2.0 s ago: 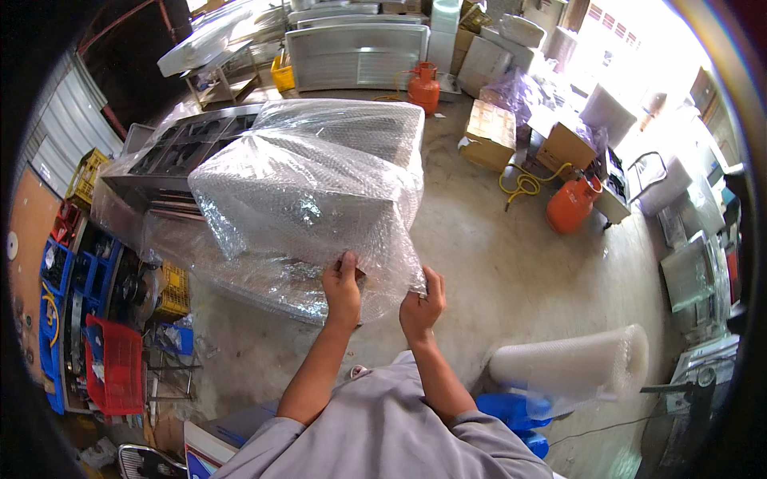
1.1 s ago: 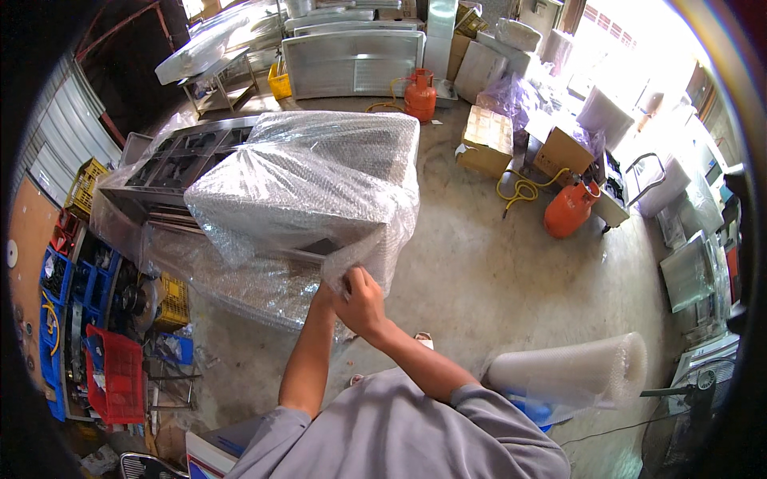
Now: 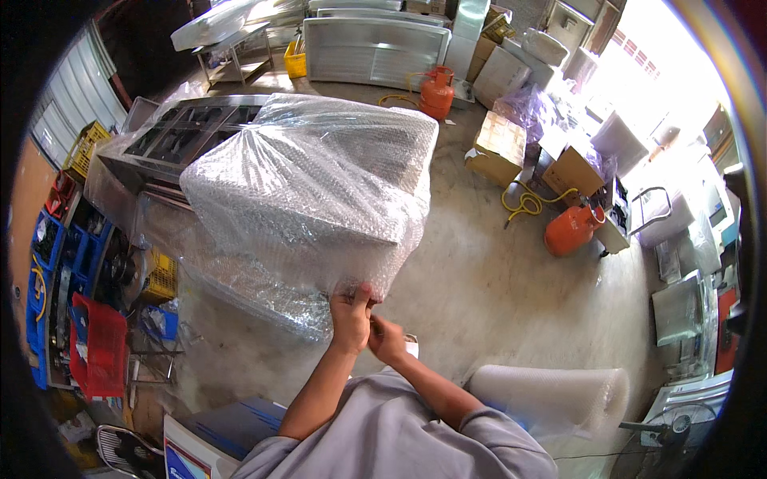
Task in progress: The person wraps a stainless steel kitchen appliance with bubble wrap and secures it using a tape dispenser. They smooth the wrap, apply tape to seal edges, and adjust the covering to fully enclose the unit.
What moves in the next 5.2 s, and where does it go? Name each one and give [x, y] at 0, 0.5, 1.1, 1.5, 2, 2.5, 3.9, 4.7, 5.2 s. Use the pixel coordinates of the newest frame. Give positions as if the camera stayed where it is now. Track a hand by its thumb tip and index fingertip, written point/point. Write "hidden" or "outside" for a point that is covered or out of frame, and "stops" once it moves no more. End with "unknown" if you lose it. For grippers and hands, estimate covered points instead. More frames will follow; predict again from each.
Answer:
bubble wrap sheet: [318, 198] [306, 204] [310, 213] [310, 213] [312, 210] [308, 210] [310, 218] [321, 204] [332, 203]
left hand: [365, 283]/[364, 278] [371, 268]/[373, 267] [330, 327]/[340, 333] [339, 319]/[339, 323] [350, 322]/[352, 326] [356, 308]/[362, 315] [349, 334]/[353, 349] [325, 318]/[312, 299] [308, 319]/[322, 295]
right hand: [362, 327]/[366, 318] [370, 310]/[354, 294] [391, 287]/[371, 278] [383, 290]/[371, 281] [361, 315]/[346, 310] [330, 287]/[322, 282] [398, 305]/[397, 309] [375, 319]/[371, 325] [335, 312]/[374, 297]

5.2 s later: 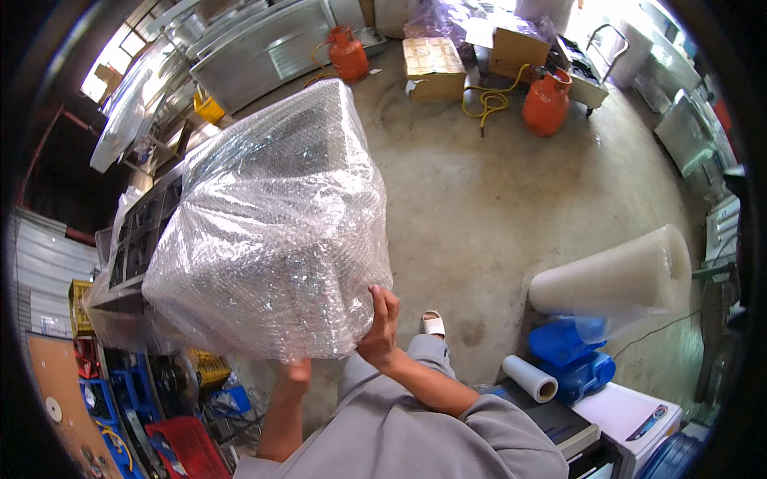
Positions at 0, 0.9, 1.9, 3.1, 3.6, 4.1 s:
bubble wrap sheet: [276, 228] [273, 236] [288, 237] [282, 220] stops
left hand: [312, 352]/[318, 319] [317, 343]/[312, 316] [328, 282]/[304, 245] [320, 282]/[299, 249] [335, 288]/[311, 263] [355, 294]/[341, 283]
right hand: [348, 320]/[371, 288] [332, 313]/[344, 286] [387, 333]/[394, 313] [376, 268]/[377, 282] [374, 302]/[377, 312] [373, 332]/[379, 334]

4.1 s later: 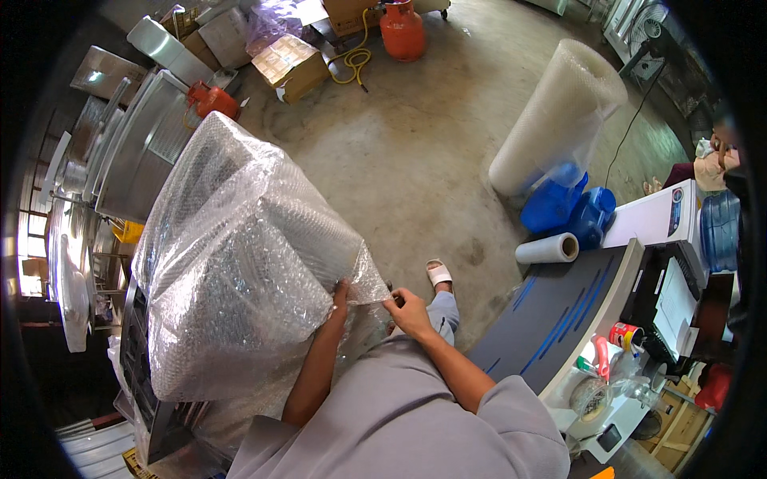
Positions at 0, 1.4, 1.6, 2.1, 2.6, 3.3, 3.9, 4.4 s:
left hand: [343, 279]/[326, 280] [300, 281]/[280, 270] [299, 283]/[280, 271] [292, 285]/[274, 274] [298, 289]/[280, 277] [294, 295]/[277, 283] [354, 305]/[329, 294] [326, 276]/[320, 265]
right hand: [381, 300]/[389, 299] [369, 308]/[375, 304] [370, 297]/[378, 305] [342, 265]/[355, 281] [382, 308]/[391, 310] [352, 244]/[363, 258] [346, 251]/[358, 254] [340, 253]/[346, 254]

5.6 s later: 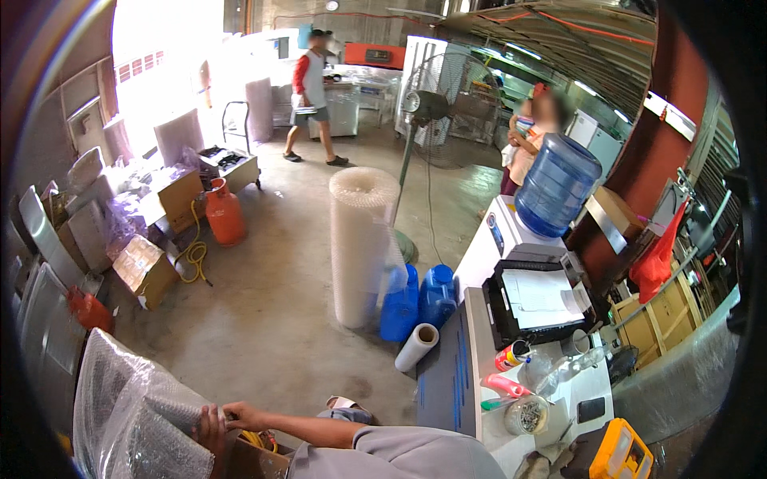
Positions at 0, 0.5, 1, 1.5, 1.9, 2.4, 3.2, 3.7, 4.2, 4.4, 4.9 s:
bubble wrap sheet: [138, 413] [136, 423] [149, 412] [138, 424] [143, 441] [141, 408] [143, 446] [141, 446] [139, 447] [144, 449] [148, 449]
orange and blue tape dispenser: hidden outside outside outside outside outside [348, 465] [240, 440] [248, 432] [251, 424] [244, 395]
left hand: [220, 425]/[214, 410] [217, 419]/[216, 404] [214, 409]/[214, 397] [216, 413]/[218, 402] [219, 407]/[219, 396] [210, 405]/[209, 394] [216, 415]/[215, 404] [222, 425]/[219, 411] [224, 428]/[221, 414] [224, 427]/[221, 412] [231, 435]/[226, 419]
right hand: [224, 427]/[230, 417] [234, 422]/[241, 414] [364, 447]/[370, 443] outside outside outside outside/[367, 465] [255, 451]/[253, 445] [250, 449]/[254, 440] [255, 446]/[262, 431] [262, 419]/[263, 395]

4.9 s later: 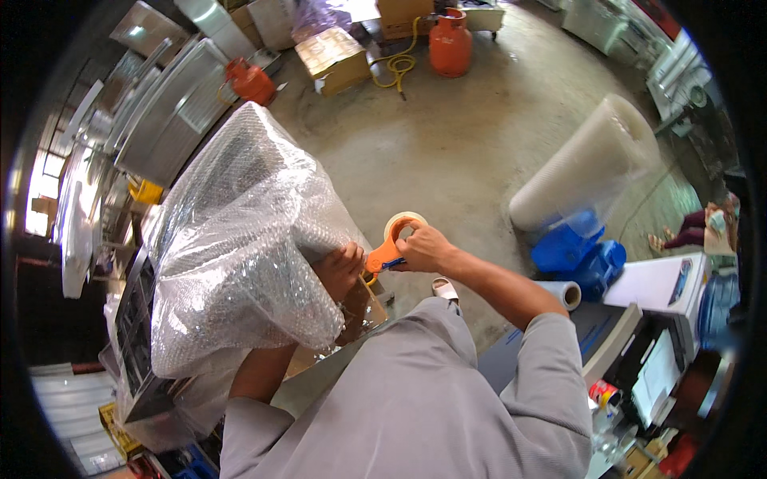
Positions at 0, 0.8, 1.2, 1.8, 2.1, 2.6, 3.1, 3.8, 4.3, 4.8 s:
bubble wrap sheet: [246, 245] [245, 252] [248, 249] [247, 270] [247, 270] [254, 266] [250, 261] [242, 259] stops
orange and blue tape dispenser: [395, 242] [380, 204] [397, 213] [439, 299] [434, 300] [407, 252] [392, 245] [386, 248] [390, 242] [376, 220]
left hand: [352, 272]/[359, 254] [403, 258]/[392, 251] [355, 226]/[363, 228] [408, 289]/[414, 286] [408, 297]/[411, 292] [355, 313]/[353, 311] [330, 289]/[326, 292] [334, 284]/[321, 278] [338, 279]/[327, 270] [347, 285]/[335, 276]
right hand: [392, 270]/[410, 248] [371, 227]/[386, 210] [393, 209]/[408, 220] [447, 310]/[455, 297] [443, 306]/[455, 294] [416, 278]/[420, 255] [391, 271]/[404, 251] [389, 272]/[400, 250] [399, 265]/[409, 241] [392, 238]/[391, 215]

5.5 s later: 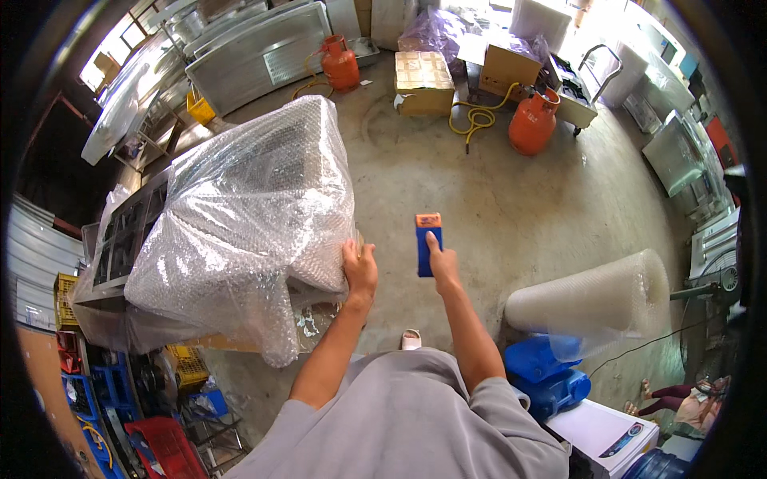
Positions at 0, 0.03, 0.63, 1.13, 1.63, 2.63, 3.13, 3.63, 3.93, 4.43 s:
bubble wrap sheet: [252, 228] [250, 227] [256, 227] [253, 242] [270, 231] [252, 231] stops
orange and blue tape dispenser: [429, 243] [433, 247] [402, 337] [396, 320] [417, 268] [421, 307] [421, 200] [459, 140] [395, 102] [211, 143]
left hand: [370, 244]/[356, 236] [366, 241]/[354, 233] [383, 316]/[390, 314] [330, 320]/[336, 315] [322, 297]/[324, 293] [384, 261]/[365, 259] [389, 138]/[367, 126] [288, 105]/[255, 125] [287, 130]/[252, 144] [293, 134]/[259, 140]
right hand: [420, 239]/[423, 259] [430, 239]/[428, 262] [404, 348]/[414, 342] [393, 339]/[413, 326] [407, 290]/[399, 280] [414, 302]/[433, 317] [410, 200]/[428, 205] [449, 132]/[462, 147] [387, 99]/[402, 109] [228, 139]/[217, 140]

